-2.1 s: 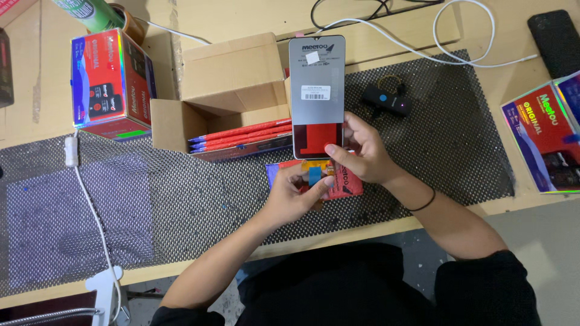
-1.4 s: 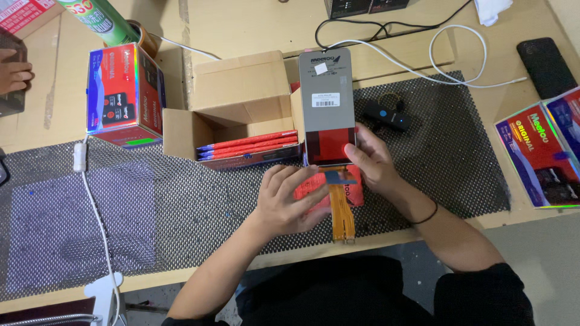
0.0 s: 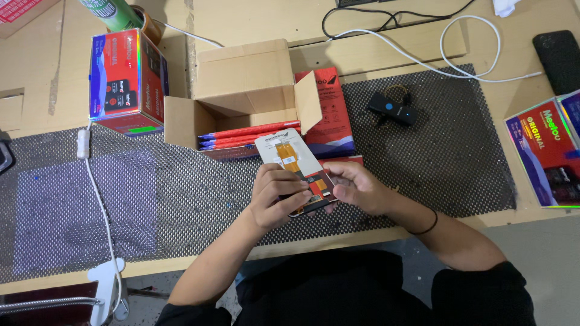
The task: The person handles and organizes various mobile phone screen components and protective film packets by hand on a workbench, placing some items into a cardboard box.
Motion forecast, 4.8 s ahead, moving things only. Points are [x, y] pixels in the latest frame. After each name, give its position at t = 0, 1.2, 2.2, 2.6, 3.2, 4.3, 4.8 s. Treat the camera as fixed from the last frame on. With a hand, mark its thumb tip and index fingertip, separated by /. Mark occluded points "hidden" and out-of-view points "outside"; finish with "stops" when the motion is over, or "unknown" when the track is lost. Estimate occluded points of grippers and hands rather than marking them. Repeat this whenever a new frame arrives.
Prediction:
phone screen with orange flex cable: [295, 170] [338, 146] [338, 136] [296, 111] [274, 103] [297, 127] [276, 113]
clear printed protective film: hidden hidden [335, 142] [308, 164] [339, 161] [351, 173] [343, 166]
left hand: [306, 202]/[311, 196] [297, 174]/[302, 164] [334, 177]/[330, 158] [310, 160]/[291, 137] [297, 164]/[269, 136] [308, 184]/[278, 152] [300, 173]/[265, 142]
right hand: [327, 191]/[307, 187] [378, 114]/[376, 104] [351, 135]/[354, 133] [336, 195]/[337, 190] [405, 141]/[401, 143] [408, 134]/[404, 137] [403, 138]/[397, 139]

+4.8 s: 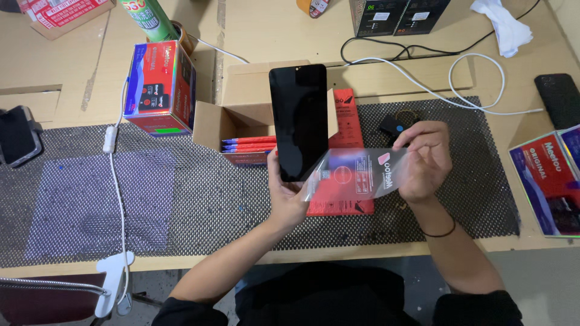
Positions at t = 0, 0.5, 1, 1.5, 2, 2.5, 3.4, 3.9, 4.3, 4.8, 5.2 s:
phone screen with orange flex cable: [300, 122] [295, 118] [292, 117] [289, 110] [285, 106] [272, 91] [333, 120] [301, 106] [304, 106] [322, 116] [332, 124]
clear printed protective film: [358, 175] [354, 169] [356, 169] [321, 173] [242, 198] [247, 192] [332, 121] [301, 107] [303, 106] [322, 116] [332, 124]
left hand: [317, 179]/[287, 148] [313, 166]/[282, 140] [316, 168]/[281, 141] [297, 162]/[279, 136] [283, 159]/[272, 134] [264, 181]/[274, 114] [309, 168]/[315, 148] [289, 155]/[290, 130] [288, 154]/[286, 126] [299, 157]/[301, 130] [303, 164]/[310, 135]
right hand: [417, 152]/[410, 154] [412, 152]/[407, 155] [410, 146]/[408, 147] [345, 213]/[347, 206] [225, 253]/[217, 266] [211, 268]/[202, 254] [372, 66]/[376, 69] [343, 154]/[309, 142] [348, 126]/[310, 119] [362, 101]/[333, 73] [367, 86]/[352, 69]

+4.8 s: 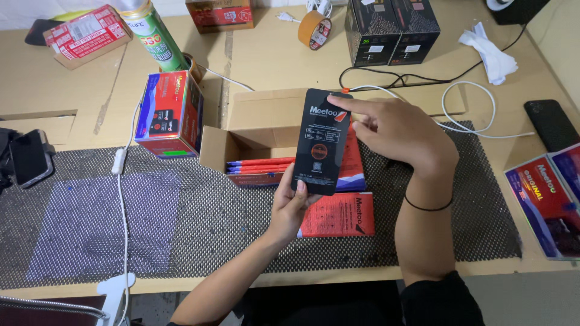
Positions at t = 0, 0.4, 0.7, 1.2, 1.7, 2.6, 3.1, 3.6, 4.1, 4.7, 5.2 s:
phone screen with orange flex cable: [322, 141] [331, 149] [343, 170] [336, 158] [293, 126] [299, 119] [285, 120] [297, 116] [326, 105] [384, 75] [370, 88]
clear printed protective film: [322, 141] [331, 149] hidden hidden hidden hidden hidden hidden hidden hidden hidden
left hand: [301, 180]/[302, 155] [304, 186]/[311, 160] [316, 190]/[337, 174] [329, 202]/[327, 173] [309, 186]/[302, 167] [298, 186]/[298, 208] [304, 187]/[303, 182] [315, 192]/[310, 177] [315, 192]/[324, 189] [333, 214]/[339, 204] [343, 233]/[342, 219]
right hand: [359, 128]/[332, 103] [363, 115]/[349, 100] [368, 147]/[377, 136] [332, 134]/[334, 112] [291, 117]/[292, 120] [303, 111]/[296, 96] [291, 112]/[289, 110] [303, 108]/[297, 97] [330, 97]/[329, 88] [402, 48]/[413, 73] [386, 59]/[400, 53]

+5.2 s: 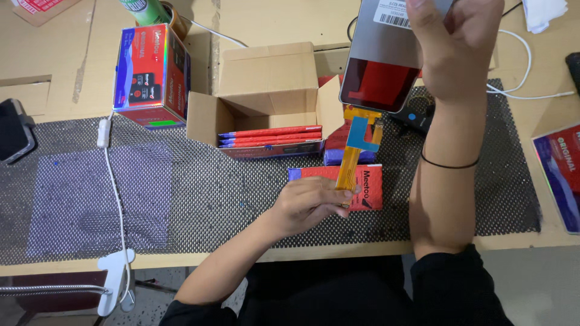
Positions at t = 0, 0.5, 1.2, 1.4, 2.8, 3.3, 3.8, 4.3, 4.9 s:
phone screen with orange flex cable: [390, 38] [383, 42] [297, 124] [302, 115] [305, 123] stops
black handheld barcode scanner: [411, 119] [411, 119] [411, 124] [411, 125] [399, 167] [380, 208] [427, 274] [412, 278] [408, 290]
left hand: [349, 215]/[348, 200] [346, 215]/[346, 199] [312, 165]/[294, 130] [314, 152]/[299, 128] [315, 155]/[303, 134] stops
right hand: outside outside/[426, 13] [329, 128]/[334, 87] [395, 114]/[409, 96] [378, 182]/[396, 161] [364, 231]/[371, 207] [417, 292]/[421, 284] [420, 282]/[402, 282] [389, 297]/[397, 301]

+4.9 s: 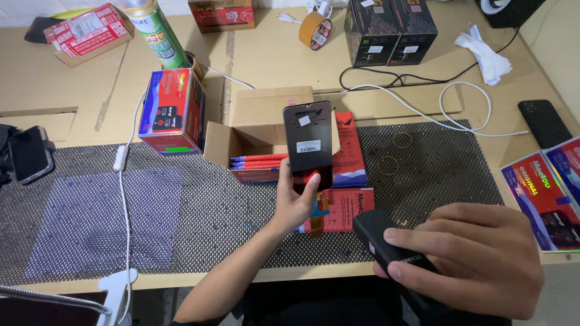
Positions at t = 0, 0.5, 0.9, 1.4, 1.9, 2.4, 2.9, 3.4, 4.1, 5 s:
phone screen with orange flex cable: [309, 146] [308, 146] [308, 146] [308, 146] [309, 147] [325, 155] [352, 172] [419, 148] [401, 143] [386, 145]
red and blue Meetoo sleeve: [337, 210] [337, 210] [337, 210] [337, 210] [337, 210] [337, 210] [337, 210] [360, 204] [349, 217] [310, 181]
black handheld barcode scanner: [401, 261] [399, 262] [399, 263] [399, 262] [428, 148] [394, 142] stops
left hand: [317, 175]/[307, 158] [316, 175]/[306, 157] [317, 175]/[305, 155] [316, 175]/[306, 157] [317, 176]/[306, 158] [332, 183]/[323, 167] [346, 199]/[347, 180] [362, 222]/[361, 191] [363, 253]/[355, 202] [343, 200]/[319, 155]
right hand: [386, 272]/[392, 262] [386, 272]/[392, 264] [381, 272]/[392, 267] [391, 266]/[393, 265] [415, 162]/[427, 116] [383, 134]/[377, 121] [394, 155]/[385, 118] [434, 121]/[440, 107] [427, 121]/[433, 111] [429, 131]/[445, 118]

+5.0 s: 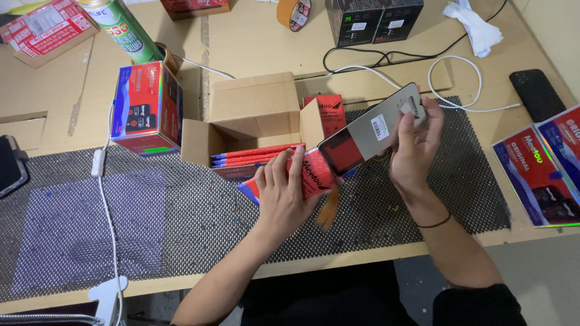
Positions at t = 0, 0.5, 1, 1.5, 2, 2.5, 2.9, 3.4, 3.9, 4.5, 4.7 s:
phone screen with orange flex cable: [372, 130] [330, 151] hidden hidden hidden hidden hidden hidden hidden hidden hidden
red and blue Meetoo sleeve: [290, 178] [289, 178] [312, 180] [260, 167] [266, 148] [274, 152] [272, 152] [272, 150] [269, 153] [275, 150] [275, 148]
left hand: [331, 191]/[301, 147] [326, 187]/[297, 145] [311, 182]/[295, 144] [252, 175]/[255, 165] [271, 150]/[259, 139] [277, 154]/[263, 154] stops
right hand: [416, 114]/[432, 98] [351, 155]/[346, 142] [345, 168]/[345, 154] [369, 149]/[365, 143] [362, 152]/[356, 148] [351, 155]/[346, 151] [341, 157]/[337, 154] [360, 145]/[356, 147] [355, 151]/[352, 152] [363, 146]/[361, 150] [359, 145]/[355, 151]

